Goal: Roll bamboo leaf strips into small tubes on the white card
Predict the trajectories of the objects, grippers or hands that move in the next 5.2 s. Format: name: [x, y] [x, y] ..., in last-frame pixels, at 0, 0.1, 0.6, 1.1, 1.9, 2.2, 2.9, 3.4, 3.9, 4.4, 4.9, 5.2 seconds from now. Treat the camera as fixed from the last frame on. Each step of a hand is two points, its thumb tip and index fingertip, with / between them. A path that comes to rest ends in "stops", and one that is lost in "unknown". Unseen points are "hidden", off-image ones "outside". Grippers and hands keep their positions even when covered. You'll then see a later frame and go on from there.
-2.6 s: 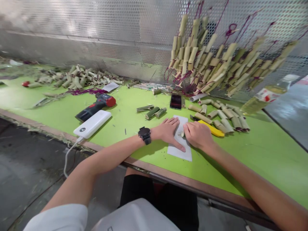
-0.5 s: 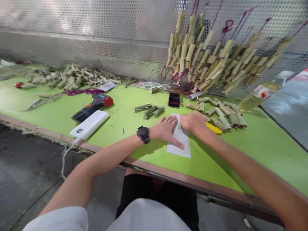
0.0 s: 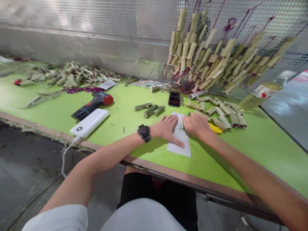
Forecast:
short green bamboo tube: [184, 128] [182, 125] [185, 125] [185, 129] [184, 124] [184, 132] [184, 130] [183, 136] [179, 133] [182, 125] [187, 129] [178, 132]
right hand: [183, 118]/[187, 123] [182, 115]/[186, 120] [183, 115]/[187, 121] [184, 119]/[189, 125] [183, 114]/[187, 121] [182, 121]/[186, 127] [182, 119]/[186, 125] [180, 125]/[184, 131] [178, 122]/[181, 128] [182, 115]/[185, 121] [186, 118]/[190, 125] [177, 121]/[181, 126]

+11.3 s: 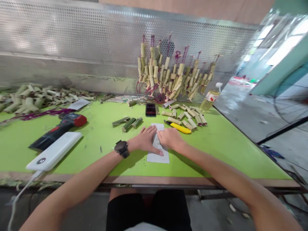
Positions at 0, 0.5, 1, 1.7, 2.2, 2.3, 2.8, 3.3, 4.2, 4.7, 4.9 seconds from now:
short green bamboo tube: [161, 142] [163, 138] [163, 138] [167, 139] [163, 138] [162, 140] [164, 140] [165, 141] [162, 134] [161, 134] [163, 138]
right hand: [158, 130]/[162, 135] [160, 129]/[165, 134] [161, 128]/[165, 134] [162, 123]/[163, 140] [162, 129]/[165, 134] [161, 131]/[164, 136] [163, 131]/[168, 136] [162, 131]/[169, 136] [160, 125]/[165, 129] [159, 125]/[164, 129] [161, 129]/[167, 133]

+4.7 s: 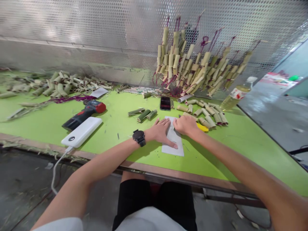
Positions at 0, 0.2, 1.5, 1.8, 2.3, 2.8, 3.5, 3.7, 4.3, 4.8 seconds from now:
left hand: [178, 148]/[173, 120] [178, 148]/[171, 120] [171, 145]/[168, 118] stops

